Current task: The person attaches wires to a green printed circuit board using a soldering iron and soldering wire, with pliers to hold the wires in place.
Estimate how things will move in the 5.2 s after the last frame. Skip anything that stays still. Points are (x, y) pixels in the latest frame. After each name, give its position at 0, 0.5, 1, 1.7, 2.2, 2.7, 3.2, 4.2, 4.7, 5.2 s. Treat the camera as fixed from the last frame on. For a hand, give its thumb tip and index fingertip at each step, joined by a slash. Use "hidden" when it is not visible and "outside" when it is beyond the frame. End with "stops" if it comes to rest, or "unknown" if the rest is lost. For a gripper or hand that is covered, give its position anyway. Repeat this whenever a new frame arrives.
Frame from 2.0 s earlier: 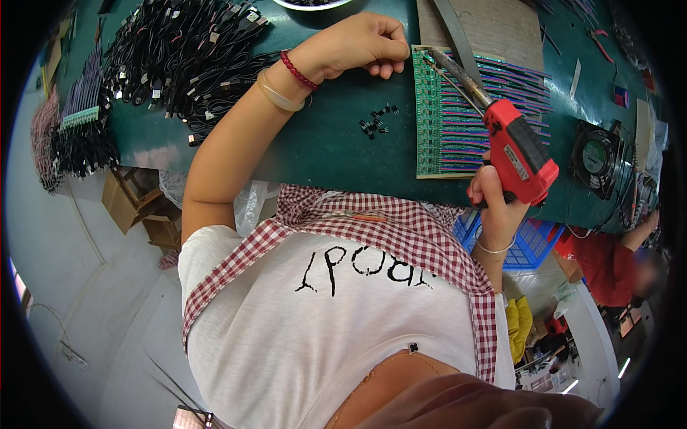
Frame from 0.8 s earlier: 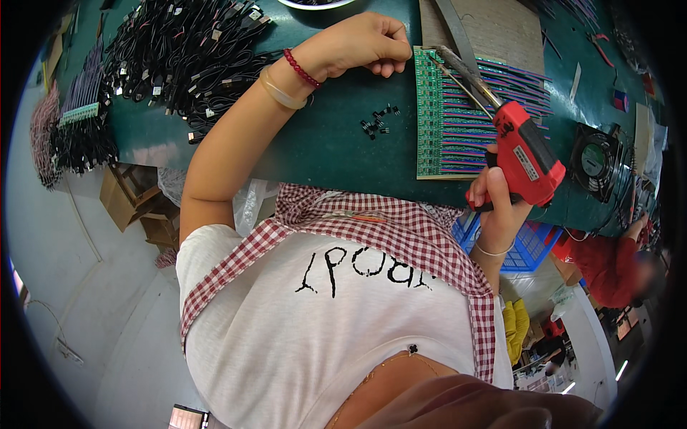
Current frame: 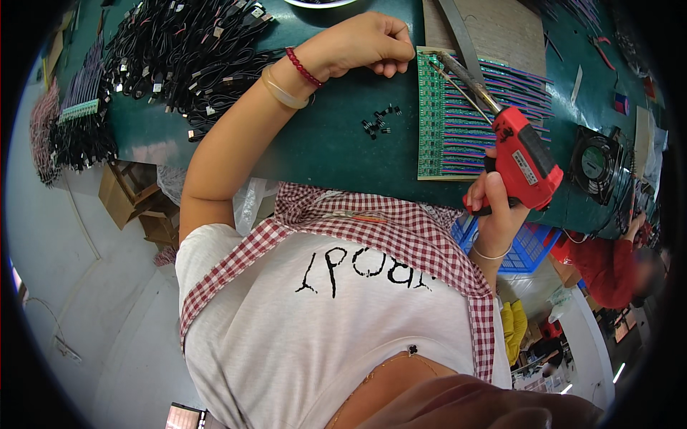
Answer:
red soldering gun: (524, 157) (524, 156) (534, 161) (603, 266) (565, 193) (515, 151) (519, 151) (550, 172) (549, 170) (529, 169)
right hand: (491, 171)/(493, 149) (492, 172)/(494, 149) (501, 175)/(504, 151) (597, 256)/(599, 249) (538, 203)/(541, 175) (483, 170)/(486, 148) (486, 167)/(490, 145) (519, 185)/(519, 158) (506, 184)/(512, 155) (460, 184)/(492, 144)

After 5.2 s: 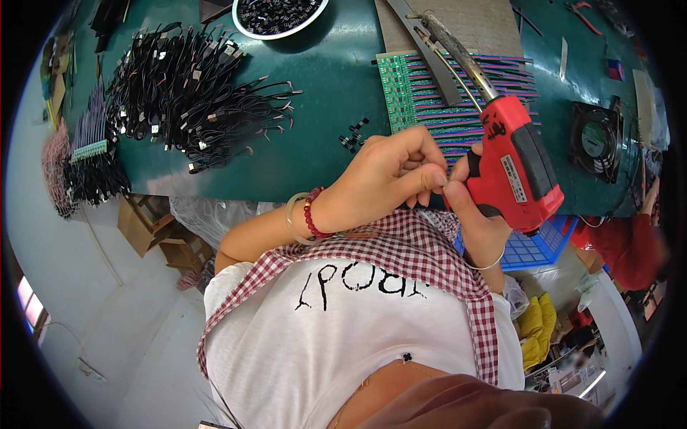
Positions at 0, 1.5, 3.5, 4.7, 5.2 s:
small black electronic component: (445, 179) (384, 72) hidden hidden (385, 69)
left hand: (440, 174)/(439, 171) (379, 74)/(375, 82) unknown
right hand: (445, 187)/(473, 141) (472, 186)/(478, 160) (471, 181)/(475, 168) (472, 182)/(476, 164) (471, 182)/(473, 177)

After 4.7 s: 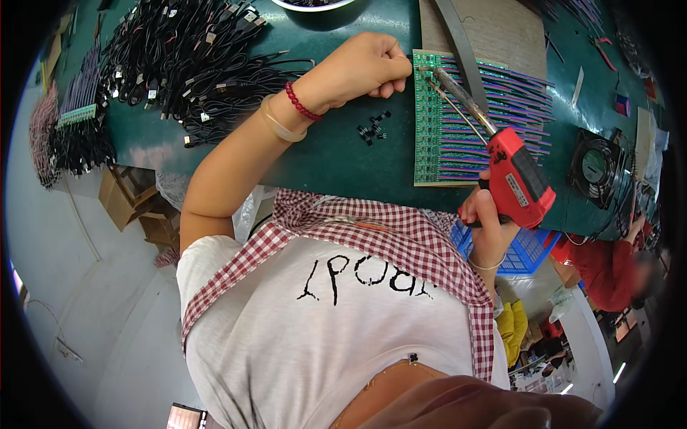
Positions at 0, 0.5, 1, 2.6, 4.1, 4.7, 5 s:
red soldering gun: (517, 176) (517, 176) (519, 174) (536, 181) (546, 199) (518, 169) (529, 177)
right hand: (481, 189)/(485, 172) (478, 189)/(481, 184) (482, 190)/(487, 173) (497, 193)/(504, 169) (515, 208)/(518, 179) (483, 184)/(487, 161) (496, 189)/(498, 163)

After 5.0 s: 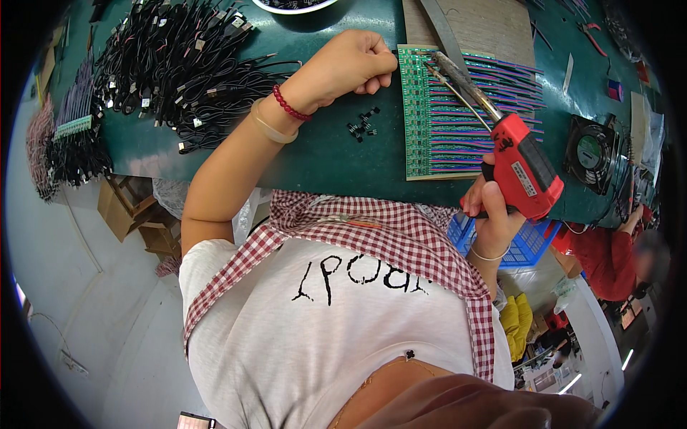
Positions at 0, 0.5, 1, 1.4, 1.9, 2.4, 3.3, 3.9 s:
red soldering gun: (524, 165) (542, 180) (539, 171) (524, 167) (435, 129) (432, 125) (516, 172) (505, 169)
small black electronic component: hidden hidden hidden (451, 175) hidden hidden (395, 68) (399, 70)
left hand: (396, 62)/(385, 69) (376, 108)/(371, 94) (399, 122)/(395, 118) (440, 168)/(437, 168) (397, 156)/(393, 155) (380, 142)/(373, 146) (394, 71)/(383, 78) (394, 73)/(386, 79)
right hand: (490, 179)/(491, 154) (511, 194)/(507, 166) (494, 187)/(499, 154) (455, 179)/(487, 139) (419, 172)/(441, 131) (417, 170)/(441, 125) (486, 186)/(485, 160) (474, 184)/(477, 168)

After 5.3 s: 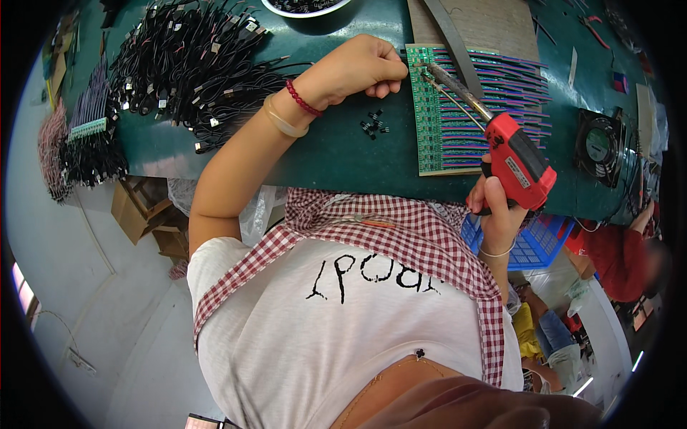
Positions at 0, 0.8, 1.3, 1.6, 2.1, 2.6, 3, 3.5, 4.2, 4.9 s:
red soldering gun: (518, 161) (525, 167) (525, 165) (522, 166) (531, 156) (544, 156) (545, 154) (466, 113) (437, 121) (523, 166)
small black electronic component: hidden hidden hidden hidden hidden hidden (331, 90) hidden hidden (406, 79)
right hand: (489, 178)/(489, 157) (493, 181)/(494, 162) (492, 181)/(494, 160) (493, 182)/(495, 161) (514, 181)/(506, 169) (524, 182)/(503, 178) (524, 178)/(506, 175) (443, 171)/(469, 125) (429, 176)/(446, 131) (491, 184)/(493, 158)

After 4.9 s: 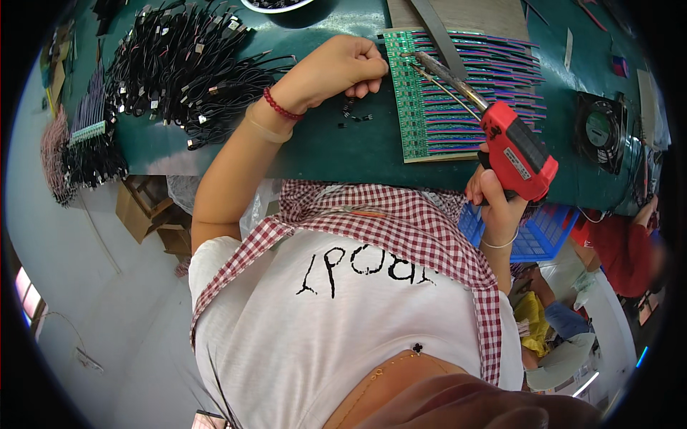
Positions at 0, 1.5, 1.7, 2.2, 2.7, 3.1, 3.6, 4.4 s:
right hand: (483, 170)/(484, 144) (478, 174)/(482, 150) (476, 173)/(479, 153) (482, 168)/(481, 156) (485, 171)/(482, 151) (476, 176)/(476, 164) (476, 174)/(478, 151) (483, 172)/(489, 154)

